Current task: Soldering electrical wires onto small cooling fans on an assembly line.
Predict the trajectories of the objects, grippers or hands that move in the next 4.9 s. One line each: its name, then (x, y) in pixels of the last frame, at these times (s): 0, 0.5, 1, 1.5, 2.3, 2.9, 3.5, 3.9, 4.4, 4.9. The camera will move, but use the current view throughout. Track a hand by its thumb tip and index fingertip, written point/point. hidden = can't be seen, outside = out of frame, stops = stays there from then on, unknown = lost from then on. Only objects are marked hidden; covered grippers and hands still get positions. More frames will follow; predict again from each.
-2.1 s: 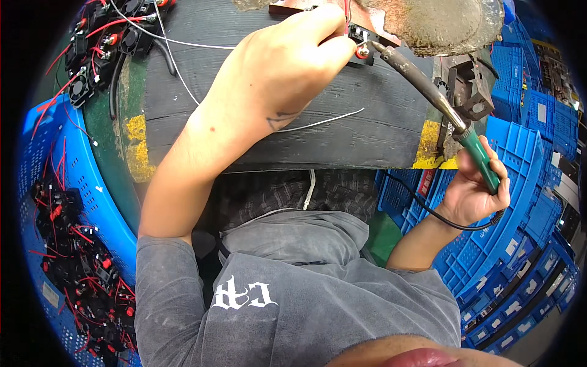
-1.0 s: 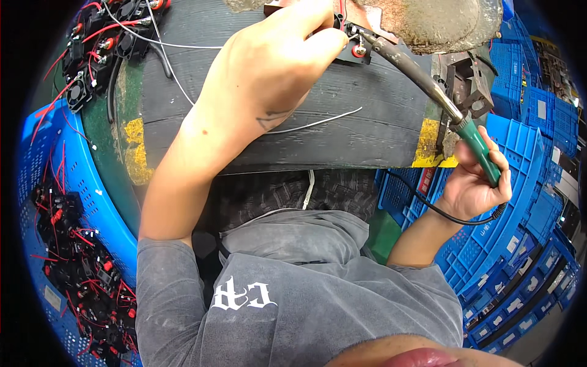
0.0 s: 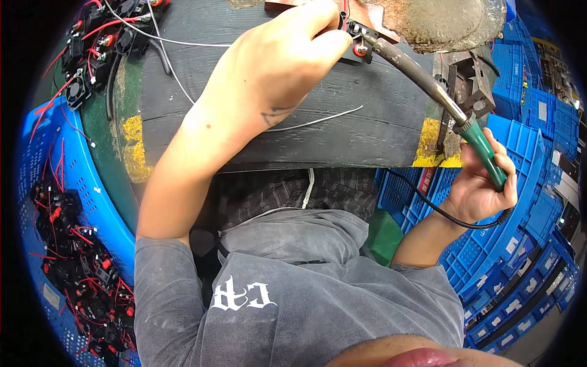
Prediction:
green-handled soldering iron: (442, 98) (444, 97) (445, 93) (444, 96) (444, 93) (449, 109) (460, 161) (462, 180) (455, 182) (457, 185)
silver solder wire: (215, 45) (214, 46) (209, 45) (212, 44) (208, 45) (186, 99) stops
left hand: (351, 40)/(365, 35) (350, 39)/(366, 32) (351, 26)/(355, 28) (338, 32)/(348, 28) (351, 26)/(359, 25) (337, 50)/(352, 40) (328, 39)/(345, 11) (311, 22)/outside (311, 18)/outside (310, 18)/outside
right hand: (514, 181)/(498, 154) (517, 181)/(502, 152) (517, 177)/(501, 148) (518, 184)/(502, 154) (517, 178)/(501, 149) (497, 192)/(490, 169) (479, 217)/(479, 205) (473, 234)/(473, 219) (472, 235)/(470, 217) (478, 240)/(473, 221)

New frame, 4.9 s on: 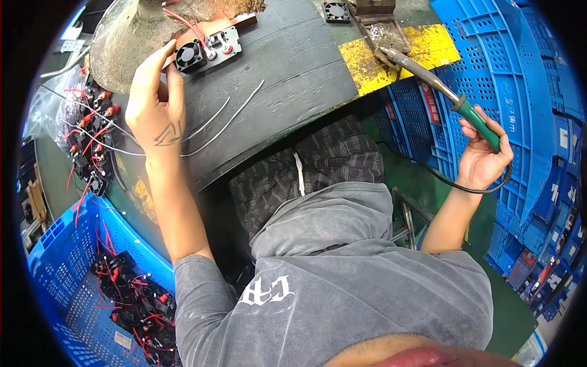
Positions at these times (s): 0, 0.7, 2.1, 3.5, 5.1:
green-handled soldering iron: (443, 89) (450, 91) (453, 81) (458, 76) (455, 82)
right hand: (505, 137)/(485, 118) (518, 143)/(496, 120) (524, 132)/(502, 107) (536, 130)/(511, 105) (514, 118)/(497, 100)

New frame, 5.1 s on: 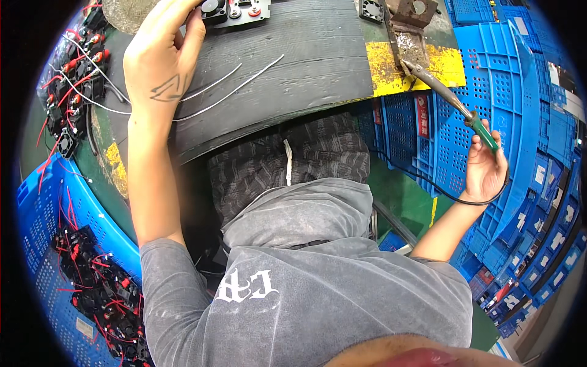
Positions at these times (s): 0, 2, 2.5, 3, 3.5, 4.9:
green-handled soldering iron: (458, 105) (360, 54) (379, 61) (373, 65) (371, 65) (361, 51)
black fan assembly with red wires: (234, 10) (230, 15) (220, 59) (35, 184) (71, 70) hidden
left hand: (198, 16)/outside (220, 39)/(209, 2) (211, 86)/(204, 40) unknown
right hand: (505, 149)/(493, 130) (430, 101)/(412, 88) (432, 116)/(423, 105) (430, 116)/(416, 105) (426, 114)/(415, 104) (423, 99)/(412, 87)

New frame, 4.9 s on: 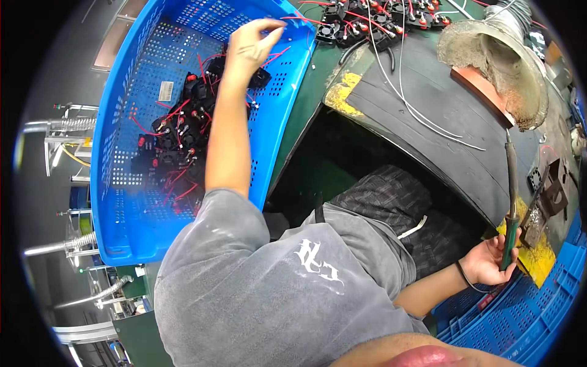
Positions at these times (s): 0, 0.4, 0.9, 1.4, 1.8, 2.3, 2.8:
green-handled soldering iron: (513, 200) (509, 199) (509, 202) (510, 201) (509, 203) (510, 216) (512, 226)
black fan assembly with red wires: (257, 78) (257, 71) (252, 65) (231, 49) (282, 50) (420, 132) (491, 93)
left hand: (283, 30)/(281, 22) (262, 80)/(251, 55) (259, 77)/(259, 64) (209, 47)/(233, 38) (244, 44)/(296, 34) (409, 99)/(441, 120) (481, 66)/(496, 90)
right hand: (514, 265)/(517, 249) (512, 262)/(512, 246) (511, 264)/(513, 247) (511, 265)/(513, 248) (512, 266)/(513, 248) (509, 281)/(510, 265) (507, 290)/(508, 275)

